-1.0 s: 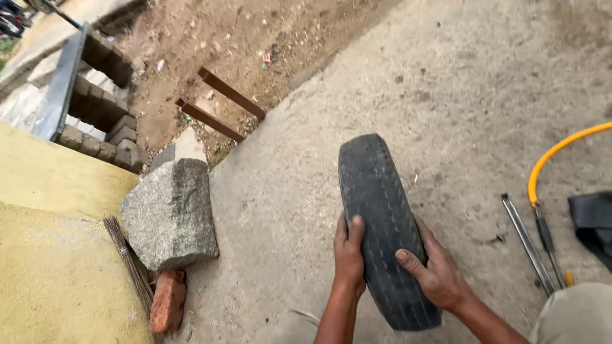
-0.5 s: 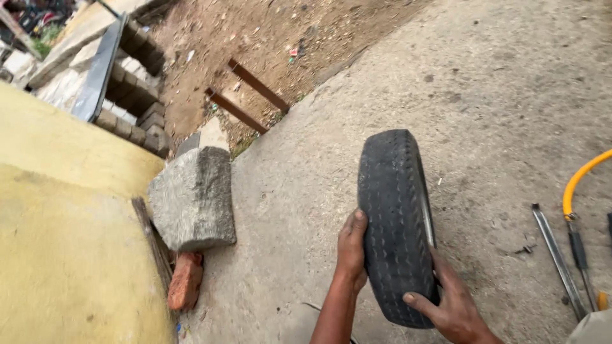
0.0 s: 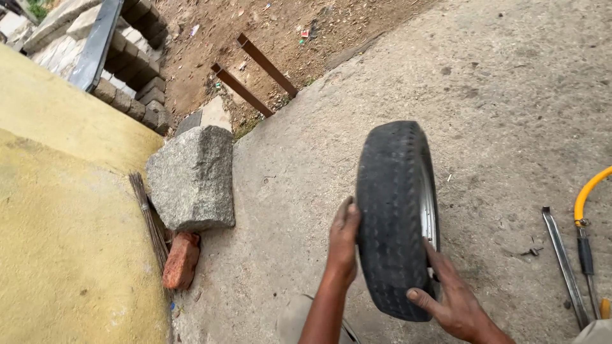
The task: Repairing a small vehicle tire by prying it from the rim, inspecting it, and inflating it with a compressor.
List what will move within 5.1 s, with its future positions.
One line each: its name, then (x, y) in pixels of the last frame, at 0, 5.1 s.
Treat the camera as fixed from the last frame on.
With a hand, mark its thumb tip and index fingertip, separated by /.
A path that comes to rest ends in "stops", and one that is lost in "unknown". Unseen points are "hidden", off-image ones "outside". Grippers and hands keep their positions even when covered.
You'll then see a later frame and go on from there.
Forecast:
left hand: (355, 205)/(356, 199) (209, 260)/(175, 238)
right hand: (410, 288)/(423, 239) (582, 327)/(598, 321)

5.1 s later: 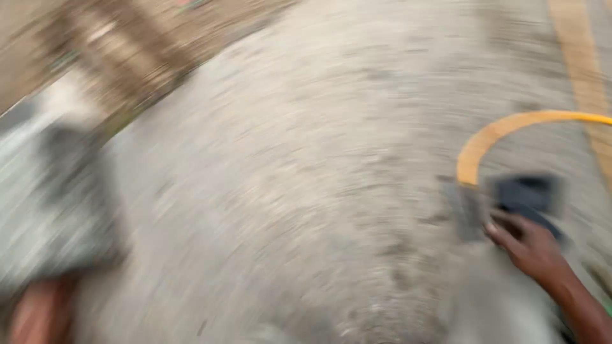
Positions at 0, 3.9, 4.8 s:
left hand: (134, 279)/(77, 269) outside outside

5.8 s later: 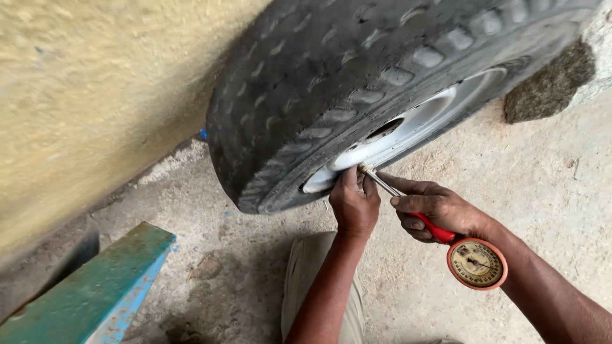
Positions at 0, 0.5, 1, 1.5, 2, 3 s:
red-handled dial pressure gauge: (442, 234) (441, 234) (440, 233) (413, 243) (358, 251) (308, 252)
left hand: (366, 174)/(355, 156) (366, 174)/(354, 159) (366, 174)/(355, 160) (363, 187)/(354, 162) (350, 215)/(364, 224) (361, 248)/(357, 246)
right hand: (395, 200)/(381, 178) (393, 201)/(379, 178) (393, 201)/(378, 178) (385, 211)/(378, 193) (355, 251)/(354, 244) (388, 157)/(390, 155)

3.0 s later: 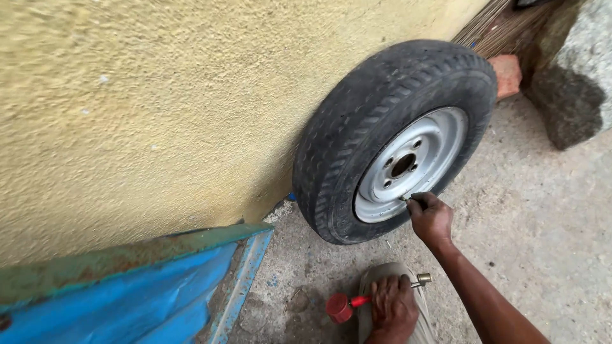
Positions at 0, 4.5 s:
red-handled dial pressure gauge: (361, 300) (503, 318)
left hand: (409, 289)/(405, 288) (548, 324)/(540, 300)
right hand: (410, 202)/(412, 199) outside

